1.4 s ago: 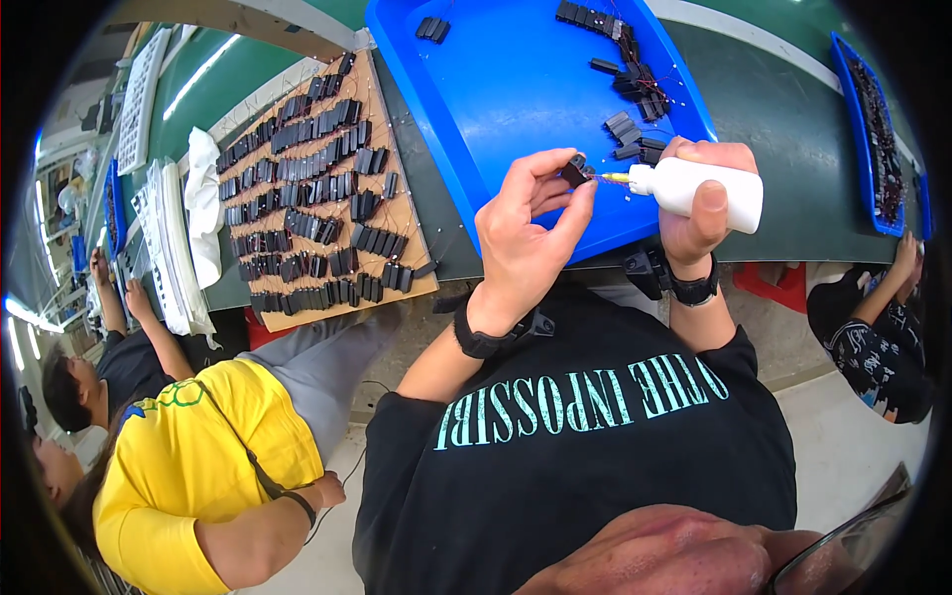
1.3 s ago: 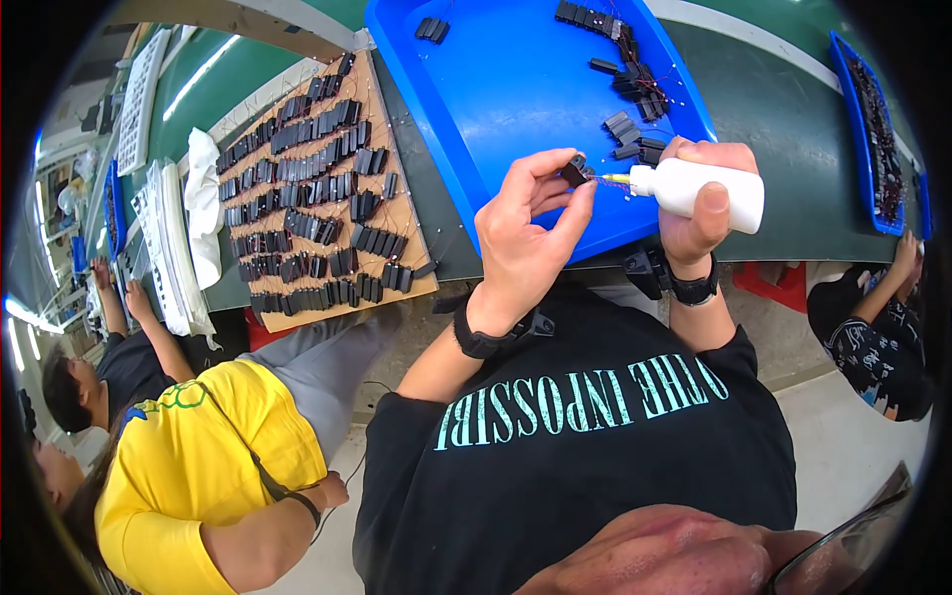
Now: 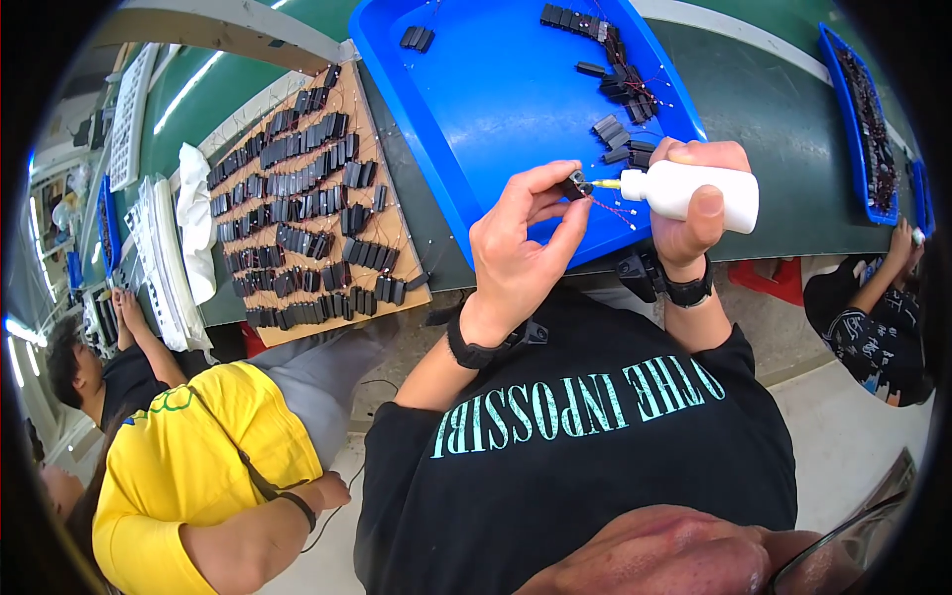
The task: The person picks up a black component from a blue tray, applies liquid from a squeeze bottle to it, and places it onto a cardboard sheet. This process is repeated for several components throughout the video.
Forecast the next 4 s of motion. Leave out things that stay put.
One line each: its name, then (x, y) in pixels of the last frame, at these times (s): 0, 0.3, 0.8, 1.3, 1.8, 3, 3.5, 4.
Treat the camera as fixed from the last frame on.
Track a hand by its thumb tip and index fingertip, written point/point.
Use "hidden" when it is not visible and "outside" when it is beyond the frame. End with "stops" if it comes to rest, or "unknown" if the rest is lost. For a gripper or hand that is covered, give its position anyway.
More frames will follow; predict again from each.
white squeeze bottle with yellow nozzle: (695, 193) (701, 198) (703, 199) (719, 191) (710, 278) (741, 178) (742, 200) (709, 203)
small black component with wires: (574, 186) (578, 189) (586, 194) (582, 192) (580, 179) hidden (459, 47) (459, 47)
small black component with wires: (591, 68) (591, 68) (591, 68) (591, 68) (591, 68) (591, 68) (578, 98) (594, 167)
right hand: (702, 195)/(683, 153) (710, 199)/(690, 157) (713, 201)/(693, 157) (753, 195)/(716, 150) (747, 308)/(692, 226) (770, 178)/(728, 141) (764, 202)/(736, 156) (712, 200)/(705, 164)

